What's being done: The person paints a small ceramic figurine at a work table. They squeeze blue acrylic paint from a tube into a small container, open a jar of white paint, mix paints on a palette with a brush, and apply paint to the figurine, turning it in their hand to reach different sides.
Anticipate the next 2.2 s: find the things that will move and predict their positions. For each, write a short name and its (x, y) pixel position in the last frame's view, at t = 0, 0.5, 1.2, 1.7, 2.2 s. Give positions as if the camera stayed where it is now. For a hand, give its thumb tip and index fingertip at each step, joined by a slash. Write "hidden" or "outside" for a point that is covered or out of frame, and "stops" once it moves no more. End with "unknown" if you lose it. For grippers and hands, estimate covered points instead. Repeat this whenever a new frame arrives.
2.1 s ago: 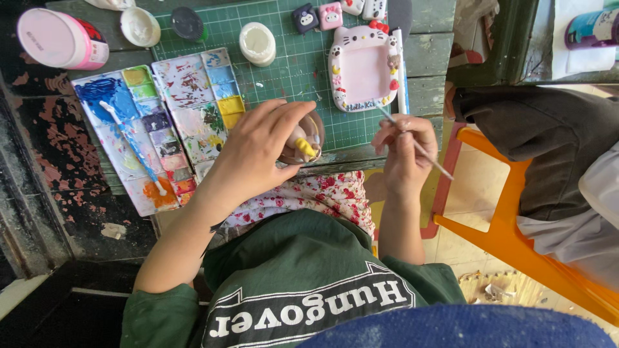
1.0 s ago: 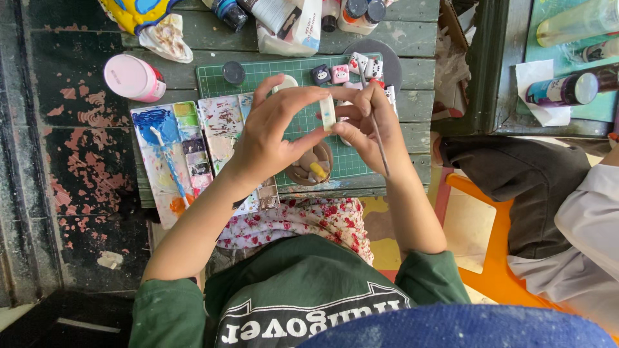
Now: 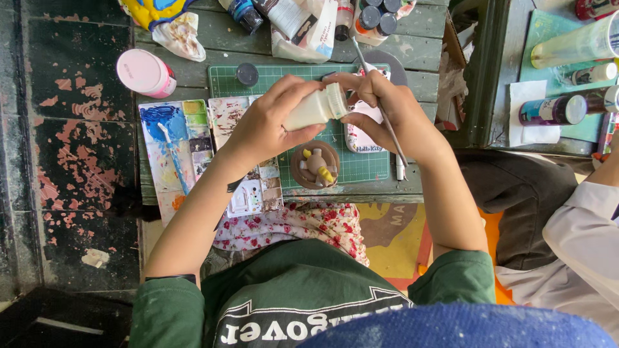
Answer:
thin paintbrush: (379, 102) (394, 135) (387, 127) (390, 145) (354, 124)
white paint jar: (308, 109) (313, 149) (307, 151) (307, 163) (291, 144)
white jar lid: (336, 101) (344, 139) (335, 139) (337, 154) (313, 131)
left hand: (322, 128)/(317, 88) (312, 121)/(335, 146) (329, 169)/(309, 129) (319, 165)/(321, 152) (309, 159)/(293, 124)
right hand: (345, 116)/(377, 101) (352, 157)/(387, 143) (343, 154)/(378, 128) (345, 174)/(385, 147) (311, 140)/(345, 126)

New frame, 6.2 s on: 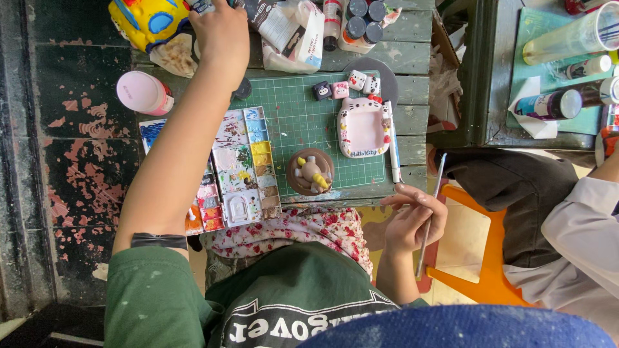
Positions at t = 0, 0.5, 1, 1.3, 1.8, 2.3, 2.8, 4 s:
thin paintbrush: (431, 216) (392, 95) (414, 136) (410, 104) (423, 110) (364, 43) (353, 200) (359, 172)
blue acrylic paint tube: (199, 6) (331, 95) (364, 112) (362, 119) (363, 94) (264, 130) (246, 141) (239, 142)
black paint tube cap: hidden (279, 137) (311, 140) (305, 150) (258, 161) (272, 184) (269, 175) (262, 178)
left hand: (237, 20)/(240, 12) (280, 139)/(267, 111) (322, 148)/(298, 129) (292, 126)/(311, 158) (246, 162)/(281, 171) (277, 205)/(278, 165) (271, 178)/(266, 156) (271, 178)/(260, 161)
right hand: (427, 208)/(418, 196) (368, 82)/(360, 71) (387, 99)/(383, 81) (381, 109)/(386, 79) (381, 87)/(386, 52) (346, 135)/(354, 101) (323, 194)/(334, 185) (347, 173)/(348, 169)

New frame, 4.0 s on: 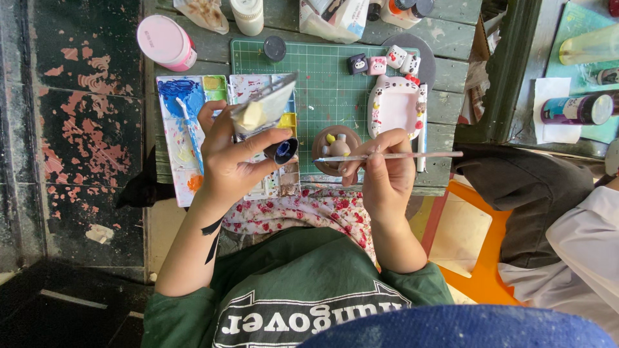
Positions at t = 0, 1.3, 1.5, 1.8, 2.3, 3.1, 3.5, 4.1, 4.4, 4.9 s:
thin paintbrush: (389, 156) (339, 204) (340, 199) (353, 189) (335, 211) (325, 204) (325, 195) (325, 193) (324, 188) (326, 186)
blue acrylic paint tube: (263, 109) (260, 154) (260, 155) (254, 148) (194, 143) (208, 155) (217, 163) (216, 154) (221, 149) (219, 129)
black paint tube cap: (283, 151) (279, 173) (279, 172) (275, 169) (238, 170) (247, 180) (255, 185) (252, 181) (254, 178) (253, 164)
left hand: (291, 152)/(286, 132) (271, 174)/(277, 158) (271, 173)/(279, 158) (273, 171)/(273, 156) (252, 173)/(230, 155) (263, 181)/(242, 164) (268, 187)/(252, 170) (267, 186)/(248, 166) (266, 183)/(248, 161) (265, 170)/(247, 147)
right hand: (376, 154)/(376, 151) (326, 193)/(326, 187) (327, 191)/(328, 184) (344, 187)/(341, 181) (323, 198)/(332, 197) (311, 186)/(314, 180) (309, 182)/(314, 176) (308, 179)/(313, 173) (308, 177)/(313, 173) (309, 173)/(314, 170)

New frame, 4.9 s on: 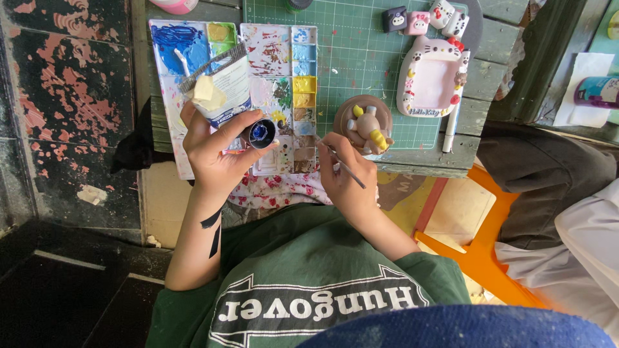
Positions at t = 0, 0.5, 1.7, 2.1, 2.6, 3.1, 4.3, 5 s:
blue acrylic paint tube: (222, 90) (221, 89) (226, 93) (223, 92) (228, 90) (225, 88) (205, 80) (213, 79)

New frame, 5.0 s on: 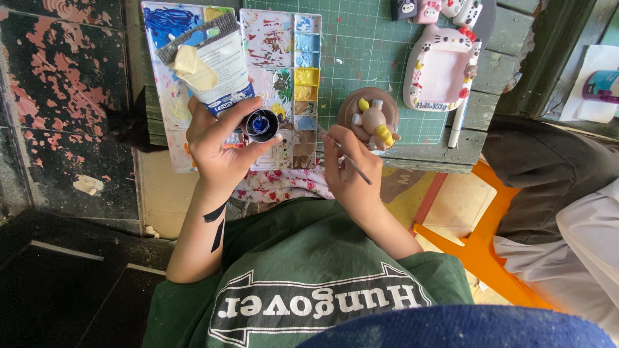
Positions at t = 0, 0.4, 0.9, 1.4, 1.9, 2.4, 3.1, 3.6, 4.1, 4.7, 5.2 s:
thin paintbrush: (343, 155) (342, 157) (348, 155) (349, 161) (348, 155) (345, 140) (351, 147) (349, 159) (360, 161) (378, 169) (413, 67)
blue acrylic paint tube: (211, 68) (211, 67) (213, 66) (205, 59) (206, 60) (199, 59) (200, 59) (195, 60) (199, 61) (200, 57) (349, 74)
black paint tube cap: (260, 125) (260, 125) (262, 124) (259, 122) (259, 123) (254, 123) (255, 123) (253, 125) (255, 126) (252, 124) (327, 144)
left hand: (278, 133)/(256, 100) (277, 135)/(255, 102) (279, 133)/(258, 100) (279, 136)/(257, 97) (279, 136)/(256, 98) (276, 134)/(251, 98) (277, 135)/(252, 99) (274, 136)/(249, 100) (275, 135)/(251, 101) (271, 138)/(251, 97) (319, 167)/(335, 118)
right hand: (324, 141)/(328, 137) (321, 139)/(325, 136) (325, 142)/(329, 139) (328, 145)/(334, 141) (328, 145)/(333, 140) (326, 131)/(333, 130) (326, 138)/(334, 134) (330, 144)/(342, 148) (344, 147)/(351, 148) (366, 157)/(364, 148) (357, 73)/(409, 62)

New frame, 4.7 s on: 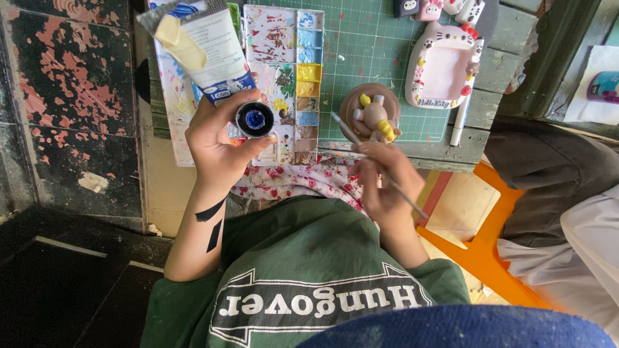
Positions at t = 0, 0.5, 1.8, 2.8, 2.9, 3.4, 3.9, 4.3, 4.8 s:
thin paintbrush: (380, 166) (415, 62) (453, 67) (445, 62) (440, 71) (441, 26) (446, 119) (446, 148) (438, 172)
ceramic figurine with brown top: (370, 113) (370, 113) (370, 113) (370, 113) (370, 113) (370, 113) (370, 113) (370, 113) (349, 162)
blue acrylic paint tube: (205, 51) (353, 69) (386, 42) (394, 30) (392, 33) (367, 37) outside outside outside
black paint tube cap: (254, 119) (332, 143) (320, 76) (323, 68) (316, 72) (302, 76) outside outside outside
left hand: (274, 134)/(254, 93) (321, 162)/(337, 114) (339, 100)/(309, 43) (324, 82)/(320, 49) (317, 82)/(328, 78) (297, 84)/(286, 59) (208, 3)/outside (330, 158)/(369, 71) (343, 183)/(335, 90)
right hand: (368, 154)/(366, 145) (360, 68)/(411, 58) (423, 39)/(446, 52) (418, 27)/(437, 47) (416, 21)/(434, 41) (401, 17)/(432, 21) (414, 123)/(428, 124) (454, 160)/(449, 137) (438, 171)/(430, 167)

